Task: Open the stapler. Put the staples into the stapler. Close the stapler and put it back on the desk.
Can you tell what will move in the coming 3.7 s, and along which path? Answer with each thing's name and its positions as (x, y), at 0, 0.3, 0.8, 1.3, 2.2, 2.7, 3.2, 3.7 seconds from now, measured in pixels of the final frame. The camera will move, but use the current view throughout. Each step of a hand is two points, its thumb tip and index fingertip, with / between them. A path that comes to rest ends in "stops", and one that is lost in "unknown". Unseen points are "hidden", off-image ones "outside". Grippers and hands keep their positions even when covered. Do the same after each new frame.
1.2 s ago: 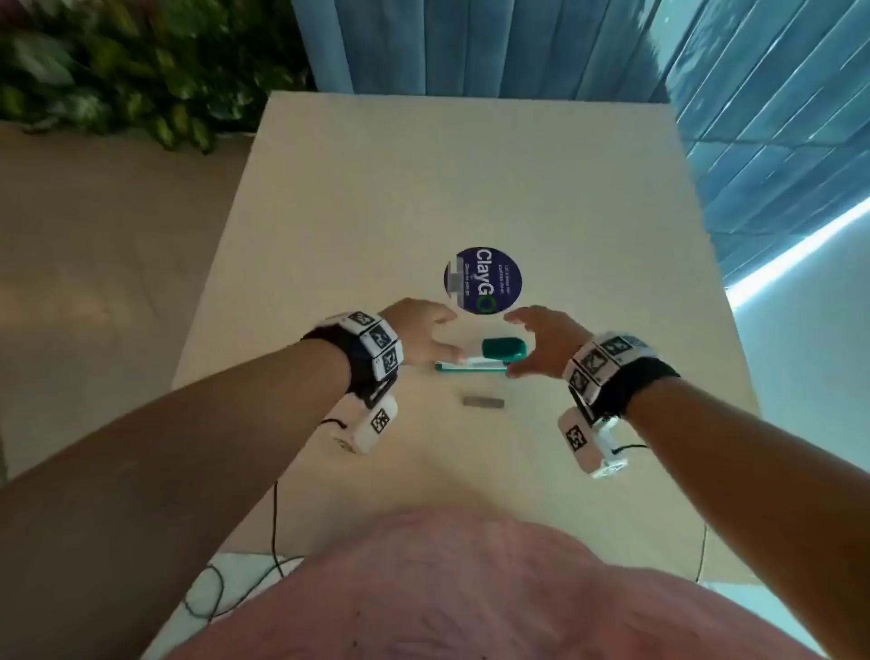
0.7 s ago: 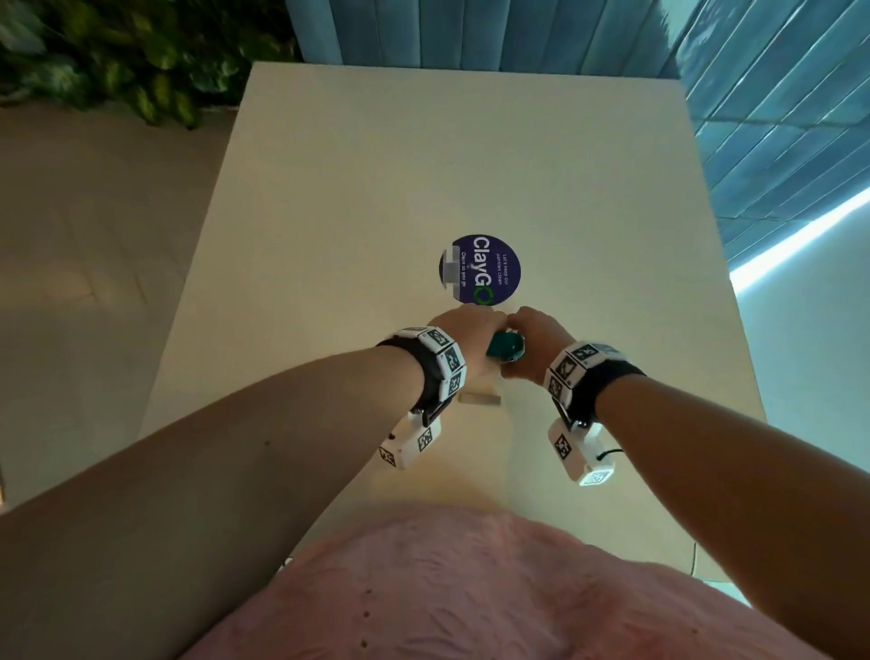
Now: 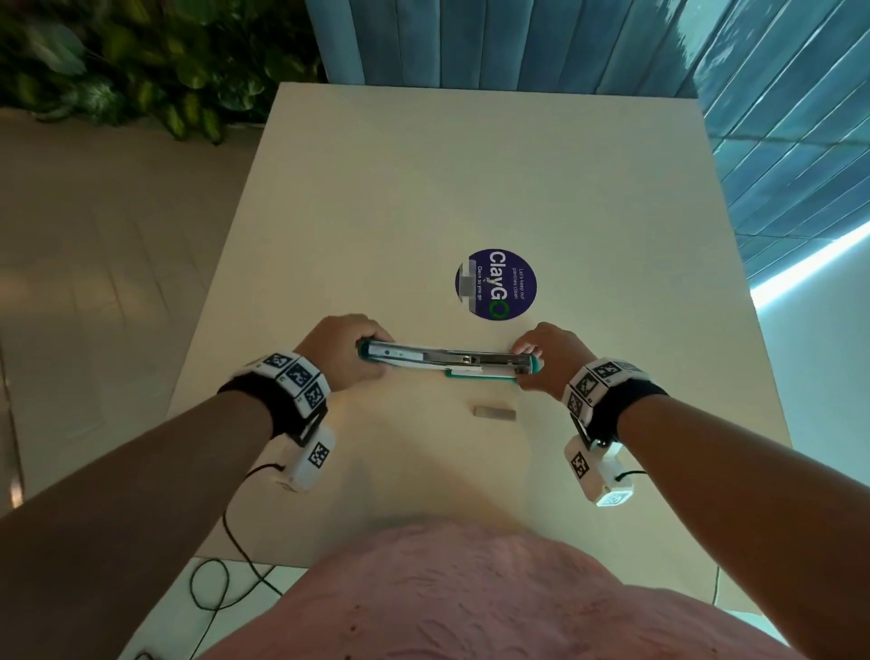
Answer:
teal and white stapler: (469, 362) (466, 363) (466, 363) (464, 362) (464, 363) (466, 365) (485, 364) (509, 362)
strip of metal staples: (495, 412) (495, 412) (492, 421) (497, 359) (501, 360) hidden hidden hidden
left hand: (385, 371)/(392, 349) (391, 379)/(392, 356) (395, 379)/(392, 356) (394, 380)/(392, 355) (394, 379)/(392, 356) (387, 380)/(391, 354) (448, 353)/(452, 325) (516, 372)/(521, 351)
right hand: (519, 380)/(513, 356) (518, 379)/(513, 345) (486, 424)/(488, 419) (501, 358)/(498, 357) (505, 354)/(497, 360) (515, 386)/(512, 340) (522, 388)/(515, 358) (525, 383)/(522, 365)

